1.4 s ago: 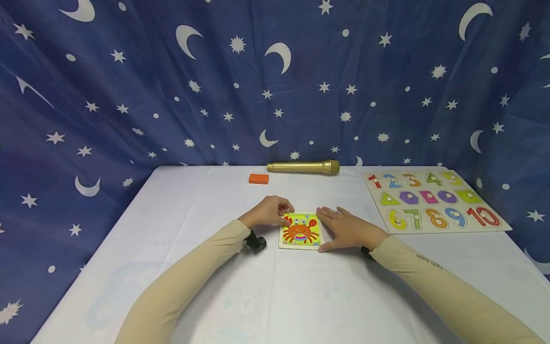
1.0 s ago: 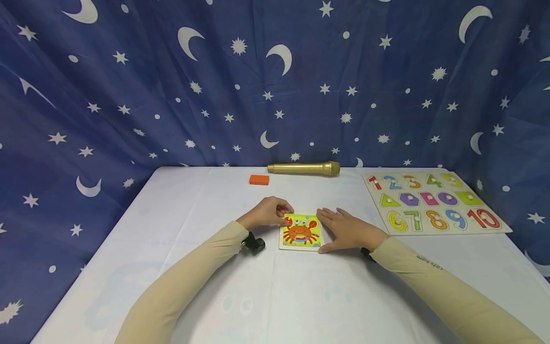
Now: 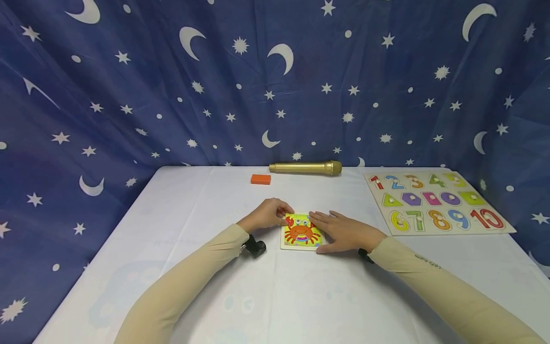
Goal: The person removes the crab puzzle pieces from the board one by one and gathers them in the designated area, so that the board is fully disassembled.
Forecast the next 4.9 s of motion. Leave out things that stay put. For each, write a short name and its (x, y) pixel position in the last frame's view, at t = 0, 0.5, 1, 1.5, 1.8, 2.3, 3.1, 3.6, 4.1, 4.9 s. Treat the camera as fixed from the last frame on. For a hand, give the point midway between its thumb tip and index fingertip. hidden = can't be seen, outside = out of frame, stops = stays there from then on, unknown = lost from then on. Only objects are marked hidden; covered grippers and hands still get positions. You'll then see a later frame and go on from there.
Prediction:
yellow jigsaw piece with red crab claw: (290, 221) (288, 219) (282, 215) (238, 202) (217, 206) (205, 209) stops
left hand: (290, 219) (288, 219) (280, 215) (236, 202) (214, 205) (203, 209) (209, 206) (259, 206) (289, 214) (295, 220)

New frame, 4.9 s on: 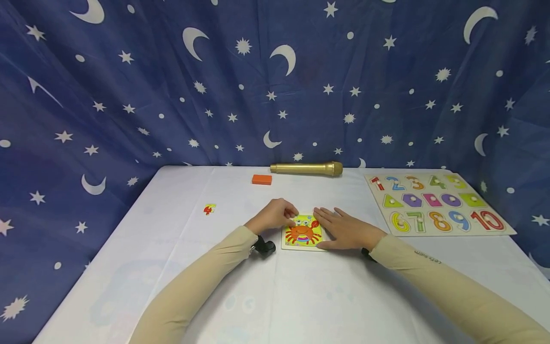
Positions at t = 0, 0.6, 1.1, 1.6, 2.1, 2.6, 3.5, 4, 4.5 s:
yellow jigsaw piece with crab eyes: (302, 220) (303, 219) (303, 217) (303, 218) (303, 218) (303, 218) (243, 197) (225, 206) (225, 206)
left hand: (296, 221) (299, 221) (299, 220) (298, 220) (299, 219) (300, 219) (241, 199) (223, 206) (217, 208)

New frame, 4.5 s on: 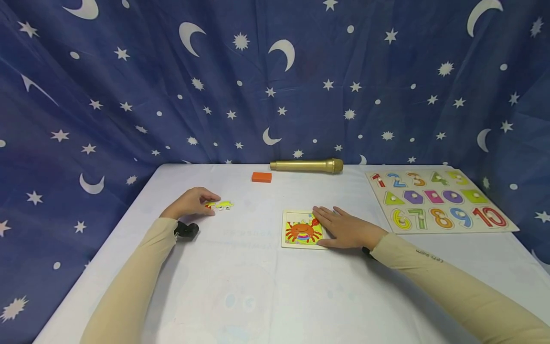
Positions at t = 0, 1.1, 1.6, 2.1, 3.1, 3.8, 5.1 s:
left hand: (216, 206) (220, 206) (220, 205) (209, 206) (248, 197) (305, 216) (309, 223)

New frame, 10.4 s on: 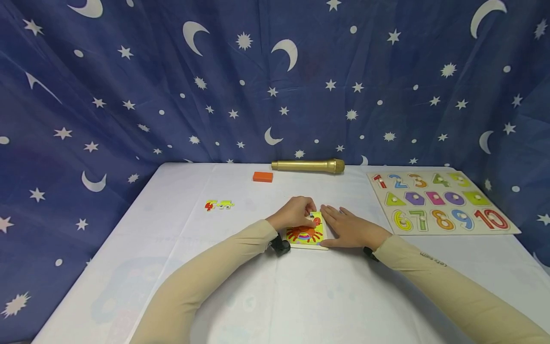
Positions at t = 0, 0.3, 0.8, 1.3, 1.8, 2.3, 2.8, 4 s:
yellow jigsaw piece with red crab claw: (316, 219) (317, 219) (316, 218) (315, 218) (314, 218) (300, 211) (256, 198) (239, 205)
left hand: (314, 220) (314, 219) (312, 218) (311, 218) (311, 217) (297, 210) (253, 198) (236, 205)

